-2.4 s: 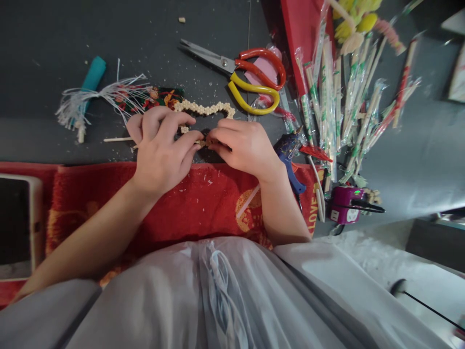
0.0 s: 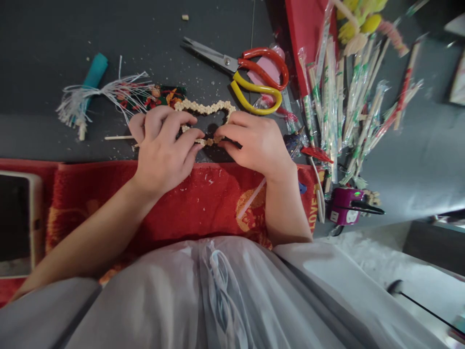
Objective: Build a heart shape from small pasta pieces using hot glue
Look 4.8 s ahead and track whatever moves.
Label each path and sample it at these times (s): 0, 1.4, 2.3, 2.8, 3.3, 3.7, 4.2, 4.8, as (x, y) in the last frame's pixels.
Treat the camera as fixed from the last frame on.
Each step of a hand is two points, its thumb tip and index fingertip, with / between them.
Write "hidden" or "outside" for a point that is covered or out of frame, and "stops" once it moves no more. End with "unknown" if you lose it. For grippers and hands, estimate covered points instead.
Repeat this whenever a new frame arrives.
left hand: (200, 145)/(205, 140) (200, 144)/(207, 140) (195, 148)/(205, 137) (200, 156)/(207, 148) (202, 159)/(207, 145) stops
right hand: (224, 138)/(217, 142) (221, 137)/(217, 149) (230, 151)/(217, 144) (233, 158)/(215, 144) stops

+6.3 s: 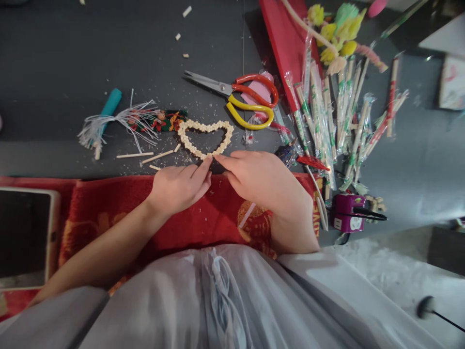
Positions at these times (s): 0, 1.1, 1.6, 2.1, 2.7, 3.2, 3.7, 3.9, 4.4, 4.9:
blue hot glue gun: (286, 156) (286, 156) (286, 156) (286, 156) (286, 156) (286, 156) (278, 170) (279, 169) (294, 176) (316, 196)
left hand: (205, 174)/(209, 158) (206, 173)/(208, 161) (207, 174)/(209, 164) (206, 173)/(208, 163) (201, 163)/(201, 152) (202, 161)/(205, 152) stops
right hand: (231, 167)/(218, 161) (223, 152)/(217, 153) (224, 152)/(217, 154) (224, 153)/(217, 155) (230, 152)/(224, 153) (290, 189)/(299, 174) (279, 186)/(294, 173) (278, 184)/(290, 169) (290, 190)/(294, 173) (297, 206)/(288, 204)

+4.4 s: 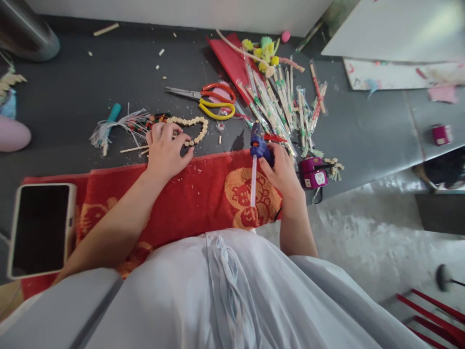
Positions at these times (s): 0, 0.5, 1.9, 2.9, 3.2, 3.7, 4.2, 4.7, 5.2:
blue hot glue gun: (259, 146) (267, 145) (225, 148) (226, 148) (226, 147) (226, 147) (229, 149) (244, 154) (231, 157)
right hand: (260, 159)/(261, 147) (259, 157)/(258, 165) (223, 159)/(229, 171) (223, 160)/(230, 172) (224, 159)/(231, 172) (224, 159)/(230, 171) (226, 164)/(233, 173) (251, 167)/(252, 153) (207, 142)/(201, 136)

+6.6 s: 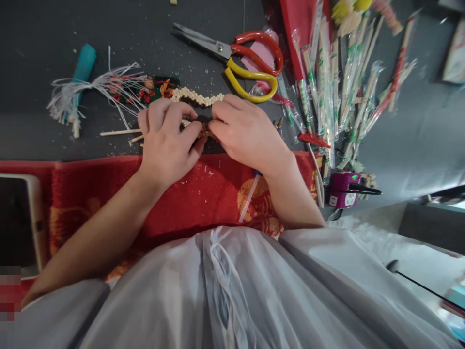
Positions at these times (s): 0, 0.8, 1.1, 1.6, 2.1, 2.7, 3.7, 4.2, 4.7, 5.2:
left hand: (202, 135)/(202, 136) (201, 137)/(203, 136) (203, 137)/(201, 136) (201, 138)/(202, 135) (196, 138)/(199, 131) (196, 138)/(202, 135) (200, 135)/(202, 132) (200, 134)/(201, 131) (193, 137)/(193, 131) (187, 137)/(192, 138)
right hand: (210, 124)/(214, 143) (216, 124)/(214, 134) (215, 125)/(213, 132) (217, 125)/(213, 133) (226, 138)/(213, 143) (225, 142)/(209, 139) (219, 143)/(208, 139) (218, 144)/(208, 141) (222, 146)/(208, 138) (226, 155)/(209, 133)

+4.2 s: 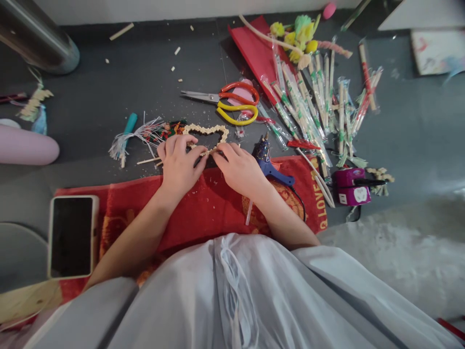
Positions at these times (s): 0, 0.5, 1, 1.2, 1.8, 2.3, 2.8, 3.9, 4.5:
left hand: (205, 154)/(206, 152) (200, 157)/(200, 153) (196, 158)/(200, 159) (196, 158)/(202, 159) (197, 157)/(200, 162) (200, 160)/(204, 161) (199, 160)/(203, 161) (186, 160)/(183, 127) (192, 158)/(182, 130)
right hand: (220, 160)/(213, 159) (222, 161)/(213, 157) (227, 167)/(213, 153) (228, 170)/(213, 153) (228, 171)/(213, 154) (231, 171)/(215, 154) (232, 170)/(217, 155) (227, 161)/(223, 146) (228, 155)/(230, 138)

